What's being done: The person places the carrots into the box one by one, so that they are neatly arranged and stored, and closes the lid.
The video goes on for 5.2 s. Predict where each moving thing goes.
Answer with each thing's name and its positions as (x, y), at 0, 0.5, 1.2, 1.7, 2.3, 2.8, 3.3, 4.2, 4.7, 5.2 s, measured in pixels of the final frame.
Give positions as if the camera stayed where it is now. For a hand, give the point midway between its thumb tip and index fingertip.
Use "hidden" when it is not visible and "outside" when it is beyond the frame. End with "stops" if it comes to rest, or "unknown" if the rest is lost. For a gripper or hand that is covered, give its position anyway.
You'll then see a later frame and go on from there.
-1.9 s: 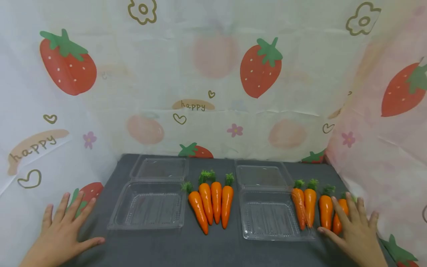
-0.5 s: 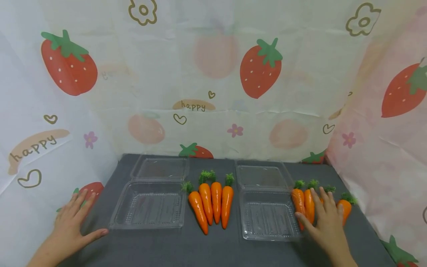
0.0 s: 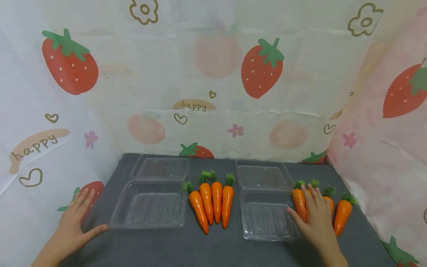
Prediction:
left hand: (108, 203) (109, 201) (115, 196) (122, 193) (128, 197) (129, 203) (131, 208) stops
right hand: (286, 193) (277, 190) (262, 183) (249, 182) (230, 183) (212, 187) (201, 192) (195, 201) (193, 205) (191, 207)

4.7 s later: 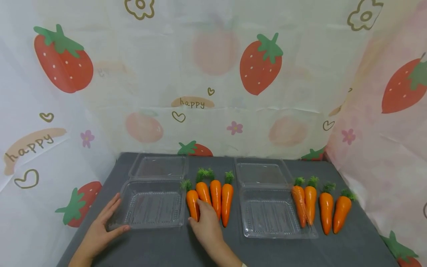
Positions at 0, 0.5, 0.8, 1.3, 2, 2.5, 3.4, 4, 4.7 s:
orange toy carrot: (193, 206) (192, 207) (191, 207) (196, 200) (203, 190) (196, 190) (171, 197) (158, 203) (149, 210)
right hand: (192, 204) (191, 206) (192, 206) (198, 200) (204, 193) (200, 192) (180, 194) (169, 197) (160, 204)

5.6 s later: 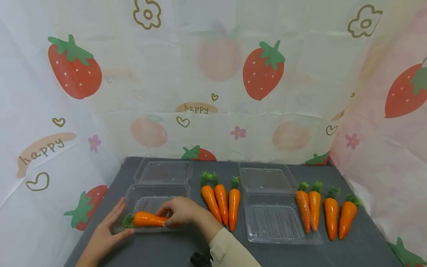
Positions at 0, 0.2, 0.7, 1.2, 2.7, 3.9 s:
right hand: (161, 215) (161, 216) (161, 212) (162, 208) (179, 202) (199, 190)

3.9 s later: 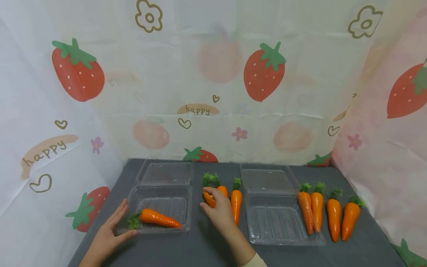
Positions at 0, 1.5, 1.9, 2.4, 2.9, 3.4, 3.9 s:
orange toy carrot: (210, 200) (204, 205) (203, 205) (202, 202) (202, 194) (187, 184) (168, 185)
right hand: (201, 191) (202, 198) (201, 200) (204, 197) (202, 189) (189, 182) (173, 182)

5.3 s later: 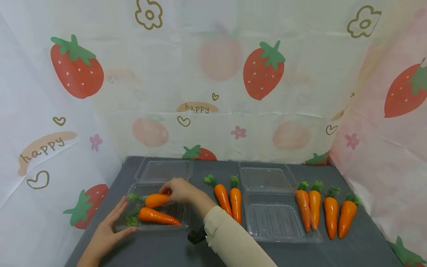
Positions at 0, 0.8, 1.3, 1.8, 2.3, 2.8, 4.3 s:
right hand: (164, 193) (163, 198) (163, 201) (163, 195) (169, 191) (176, 196) (204, 186)

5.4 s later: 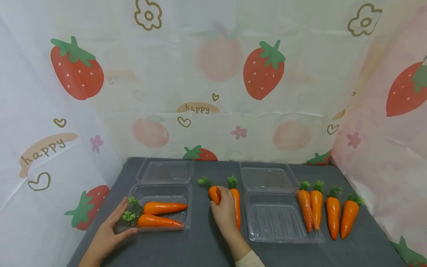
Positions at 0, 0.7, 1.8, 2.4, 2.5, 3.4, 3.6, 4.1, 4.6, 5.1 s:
orange toy carrot: (216, 197) (215, 199) (213, 191) (199, 183) (196, 182) (171, 183) (168, 184) (164, 189) (163, 191) (159, 192)
right hand: (212, 190) (211, 192) (210, 184) (197, 177) (193, 177) (170, 178) (168, 179) (165, 184) (162, 185) (158, 187)

